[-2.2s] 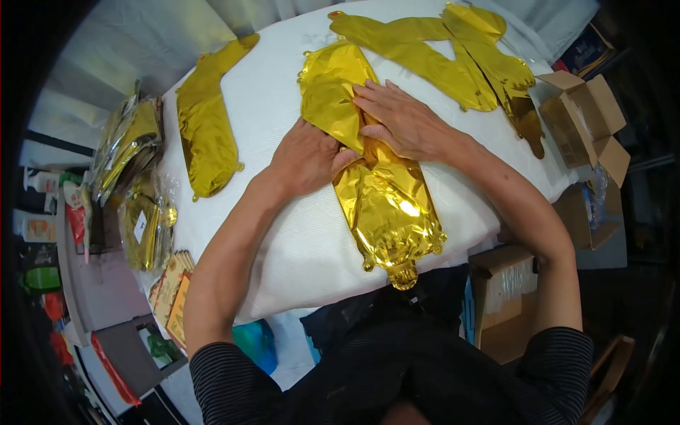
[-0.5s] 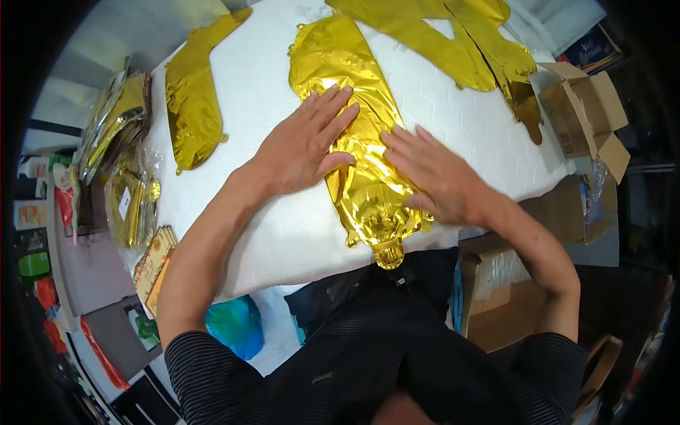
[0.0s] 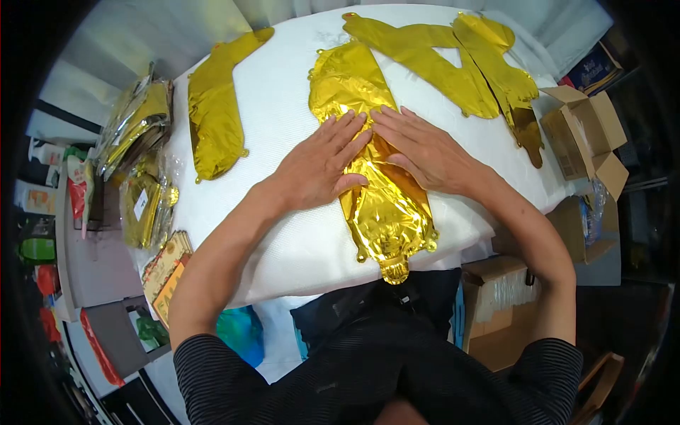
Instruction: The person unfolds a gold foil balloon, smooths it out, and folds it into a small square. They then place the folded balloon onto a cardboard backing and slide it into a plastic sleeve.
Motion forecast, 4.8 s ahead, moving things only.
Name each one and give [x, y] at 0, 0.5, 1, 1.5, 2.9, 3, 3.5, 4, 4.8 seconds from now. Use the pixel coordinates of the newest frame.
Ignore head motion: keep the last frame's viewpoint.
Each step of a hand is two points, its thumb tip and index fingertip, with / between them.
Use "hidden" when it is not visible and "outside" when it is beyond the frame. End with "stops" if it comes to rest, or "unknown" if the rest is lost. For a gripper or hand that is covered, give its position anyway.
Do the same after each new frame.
left hand: [366, 181]/[367, 130] [365, 181]/[369, 132] [367, 182]/[372, 132] [366, 179]/[370, 132] [337, 91]/[313, 75] [338, 92]/[314, 74] [336, 85]/[329, 83] [331, 69]/[337, 81] [339, 81]/[342, 84]
right hand: [394, 157]/[378, 123] [390, 147]/[381, 115] [401, 172]/[389, 136] [384, 125]/[377, 98] [373, 131]/[362, 104] [376, 134]/[363, 103] [375, 134]/[365, 103] [377, 132]/[373, 91] [380, 125]/[380, 81]

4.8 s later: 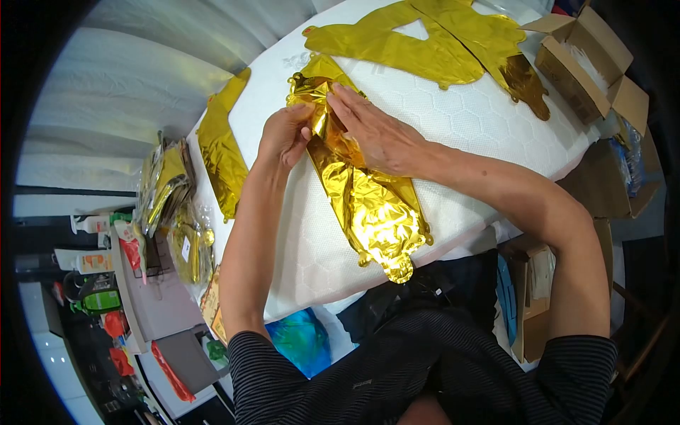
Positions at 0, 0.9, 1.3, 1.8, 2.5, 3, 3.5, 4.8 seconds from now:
left hand: [307, 103]/[311, 105] [305, 71]/[316, 77] [306, 68]/[311, 74] [310, 78]/[312, 77] [327, 77]/[323, 86] [309, 74]/[305, 66] [313, 76]/[319, 74] [316, 87]/[317, 91]

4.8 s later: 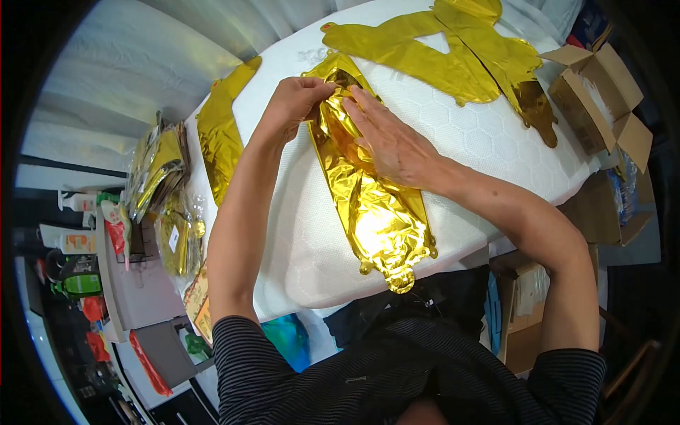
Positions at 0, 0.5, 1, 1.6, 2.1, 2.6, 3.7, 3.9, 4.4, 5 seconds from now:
gold foil letter balloon: [360, 172] [361, 173] [360, 173] [363, 172] [363, 173] [364, 174] [371, 189] [370, 189] [365, 181] [337, 115]
left hand: [333, 85]/[332, 90] [329, 101]/[323, 99] [324, 103]/[323, 95] [335, 133]/[343, 107] [343, 194]/[350, 158] [349, 211]/[348, 163] [351, 210]/[349, 161] [353, 218]/[350, 162] [351, 219]/[348, 160] [325, 183]/[329, 161]
right hand: [366, 144]/[348, 100] [361, 141]/[345, 106] [359, 141]/[346, 106] [363, 143]/[349, 114] [361, 143]/[350, 119] [358, 143]/[345, 122] [444, 191]/[418, 187] [429, 200]/[405, 193] [412, 183]/[392, 175] [362, 118]/[391, 125]

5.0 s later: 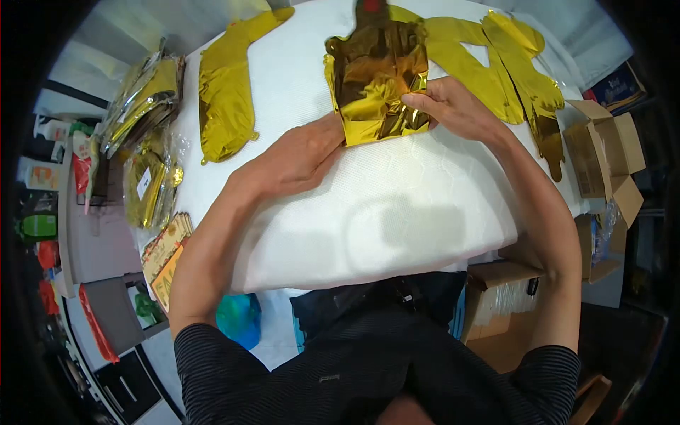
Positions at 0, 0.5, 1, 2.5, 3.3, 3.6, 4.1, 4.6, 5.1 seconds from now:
left hand: [347, 153]/[354, 131] [353, 123]/[328, 94] [356, 131]/[324, 85] [329, 108]/[319, 84] [339, 68]/[321, 63] [338, 71]/[318, 46] [385, 103]/[389, 59] [381, 100]/[391, 68] [384, 104]/[395, 74]
right hand: [403, 98]/[426, 116] [394, 87]/[415, 109] [394, 86]/[414, 107] [391, 84]/[414, 104] [392, 83]/[412, 104] [393, 83]/[412, 104] [393, 82]/[414, 103] [411, 106]/[414, 90] [417, 119]/[427, 86]

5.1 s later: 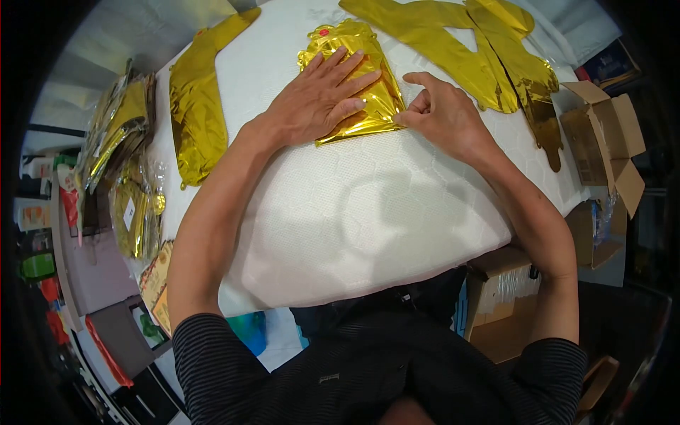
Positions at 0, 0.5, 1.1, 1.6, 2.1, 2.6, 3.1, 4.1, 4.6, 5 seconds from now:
left hand: [364, 104]/[374, 69] [368, 110]/[374, 64] [371, 119]/[382, 74] [371, 118]/[383, 76] [371, 117]/[389, 84] [371, 116]/[375, 66] [372, 119]/[368, 59] [303, 67]/[294, 69] [301, 78]/[296, 91] [297, 86]/[284, 95]
right hand: [402, 118]/[410, 79] [422, 91]/[399, 78] [428, 101]/[399, 89] [437, 104]/[413, 86] [434, 106]/[405, 91] [430, 101]/[399, 84] [367, 57]/[381, 65] [366, 54]/[379, 60] [378, 58]/[390, 65] [386, 50]/[392, 64]

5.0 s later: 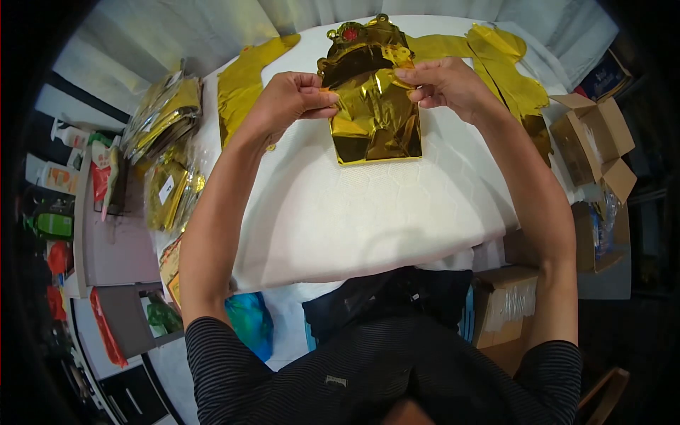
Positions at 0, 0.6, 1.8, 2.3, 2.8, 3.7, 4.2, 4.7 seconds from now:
gold foil letter balloon: [372, 98] [394, 236] [399, 215] [398, 213] [398, 212] [395, 215] [397, 233] [398, 247]
left hand: [334, 93]/[324, 99] [343, 249]/[366, 240] [364, 257]/[369, 243] [368, 233]/[360, 220] [371, 230]/[356, 202] [356, 265]/[345, 250] [362, 273]/[377, 228] [361, 270]/[366, 240]
right hand: [398, 70]/[403, 81] [440, 244]/[434, 240] [449, 237]/[440, 229] [436, 219]/[446, 223] [432, 213]/[444, 219] [433, 214]/[448, 220] [443, 243]/[448, 237] [444, 256]/[436, 251]

